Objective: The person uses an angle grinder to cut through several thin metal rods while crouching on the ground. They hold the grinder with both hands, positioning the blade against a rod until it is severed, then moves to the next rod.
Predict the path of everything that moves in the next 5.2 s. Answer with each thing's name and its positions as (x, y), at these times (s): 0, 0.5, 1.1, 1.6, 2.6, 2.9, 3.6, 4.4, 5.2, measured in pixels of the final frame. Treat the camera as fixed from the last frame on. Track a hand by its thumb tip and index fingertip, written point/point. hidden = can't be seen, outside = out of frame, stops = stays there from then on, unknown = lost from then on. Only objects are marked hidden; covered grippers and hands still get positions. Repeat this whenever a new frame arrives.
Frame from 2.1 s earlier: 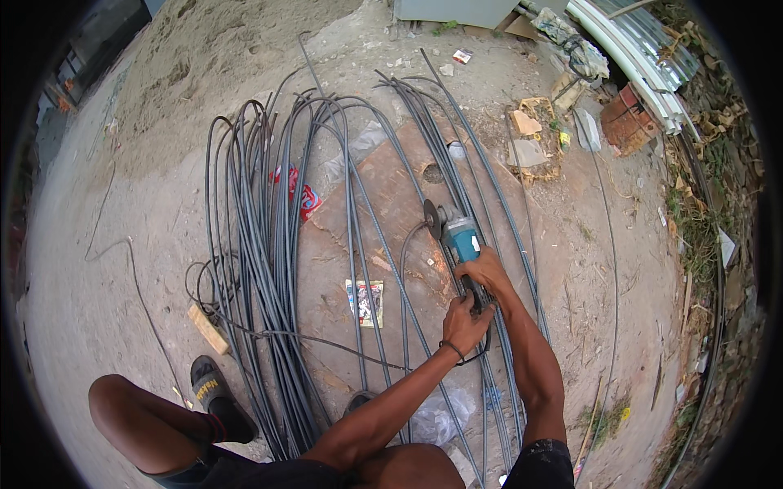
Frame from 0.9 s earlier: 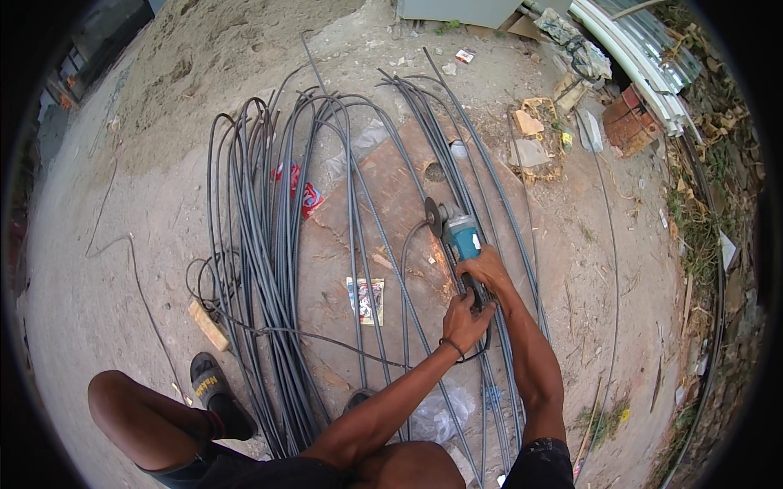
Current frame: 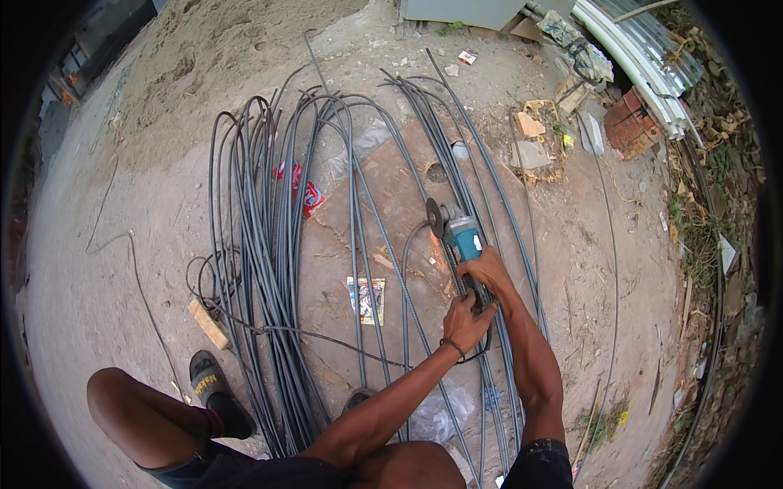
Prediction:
teal angle grinder: (465, 240) (465, 239) (464, 239) (465, 239) (506, 251) (502, 269) (474, 244) (316, 94) hidden
left hand: (495, 306)/(474, 299) (496, 306)/(476, 296) (494, 304)/(474, 299) (495, 306)/(474, 301) (418, 319)/(407, 299) (406, 326)/(395, 307) (395, 324)/(387, 326) (310, 307)/(337, 269) unknown
right hand: (461, 272)/(473, 260) (463, 271)/(474, 263) (461, 270)/(471, 260) (461, 270)/(473, 261) (491, 281)/(497, 267) (487, 296)/(492, 282) (468, 275)/(476, 260) (288, 149)/(313, 140) unknown

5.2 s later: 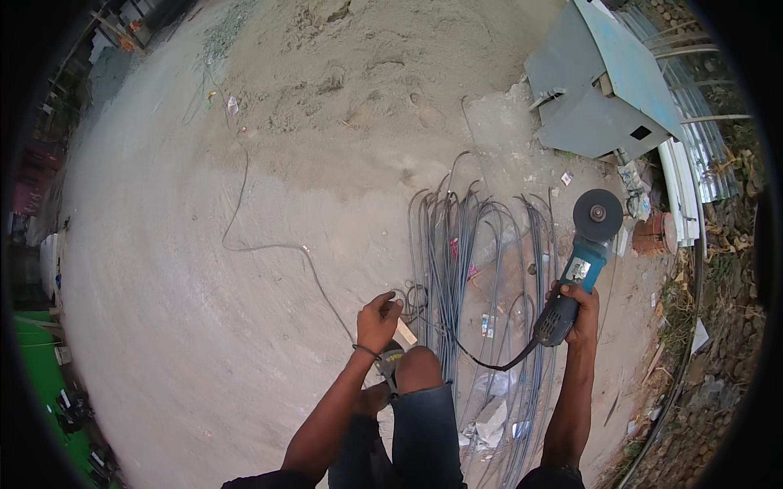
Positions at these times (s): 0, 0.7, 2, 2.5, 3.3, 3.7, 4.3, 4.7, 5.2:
teal angle grinder: (581, 269) (558, 279) (449, 208) (418, 222) (413, 214) stops
left hand: (400, 302)/(392, 295) (277, 236)/(277, 238) (355, 265)/(356, 266) (422, 253)/(418, 247) (418, 242)/(416, 239) (416, 241)/(414, 239) (416, 242)/(414, 245) stops
right hand: (564, 287)/(561, 272) (537, 284)/(536, 284) (433, 221)/(442, 219) (411, 234)/(417, 231) stops

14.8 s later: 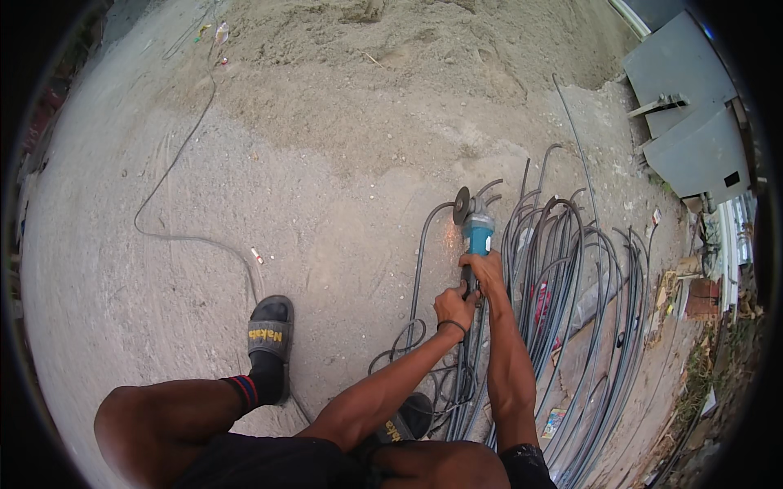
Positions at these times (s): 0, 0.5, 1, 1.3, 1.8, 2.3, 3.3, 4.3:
bent steel rod: (416, 284) (416, 284) (416, 284) (416, 284) (416, 284) (416, 284) (408, 269) (410, 271)
left hand: (476, 293)/(463, 281) (475, 293)/(461, 280) (475, 294)/(461, 281) (476, 293)/(463, 281) (478, 293)/(464, 282) (482, 301)/(469, 288) (414, 280)/(403, 284) (416, 282)/(404, 283)
right hand: (464, 262)/(471, 259) (463, 262)/(470, 259) (463, 263)/(471, 260) (464, 261)/(471, 262) (464, 263)/(471, 261) (476, 265)/(481, 261) (480, 259)/(486, 259) (464, 249)/(471, 250)

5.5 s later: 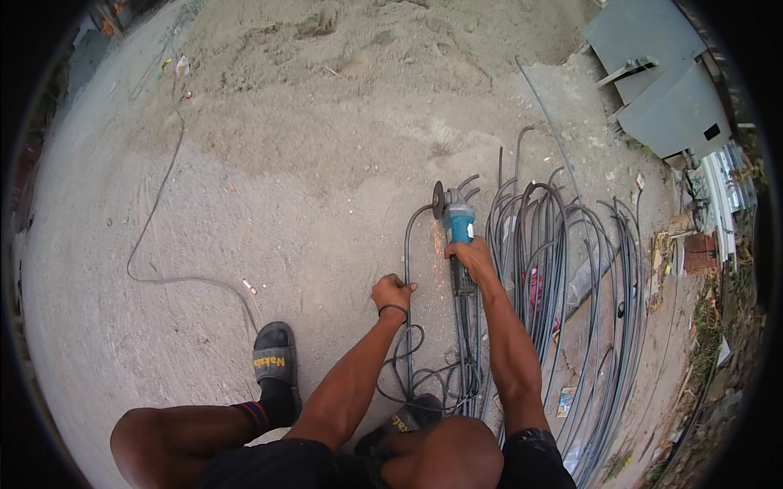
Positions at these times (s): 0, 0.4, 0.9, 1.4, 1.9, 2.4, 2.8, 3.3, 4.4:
teal angle grinder: (460, 227) (461, 233) (528, 261) (502, 274) (466, 243) (461, 235) stops
left hand: (415, 287)/(402, 291) (414, 287)/(401, 290) (406, 286)/(392, 278) (398, 285)/(389, 290) (403, 287)/(395, 291) (430, 283)/(413, 280) (463, 291)/(447, 266) stops
right hand: (449, 253)/(458, 252) (452, 260)/(460, 256) (508, 288)/(513, 279) (483, 299)/(488, 291) (458, 270)/(467, 263) (452, 263)/(460, 258) (448, 258)/(454, 257) stops

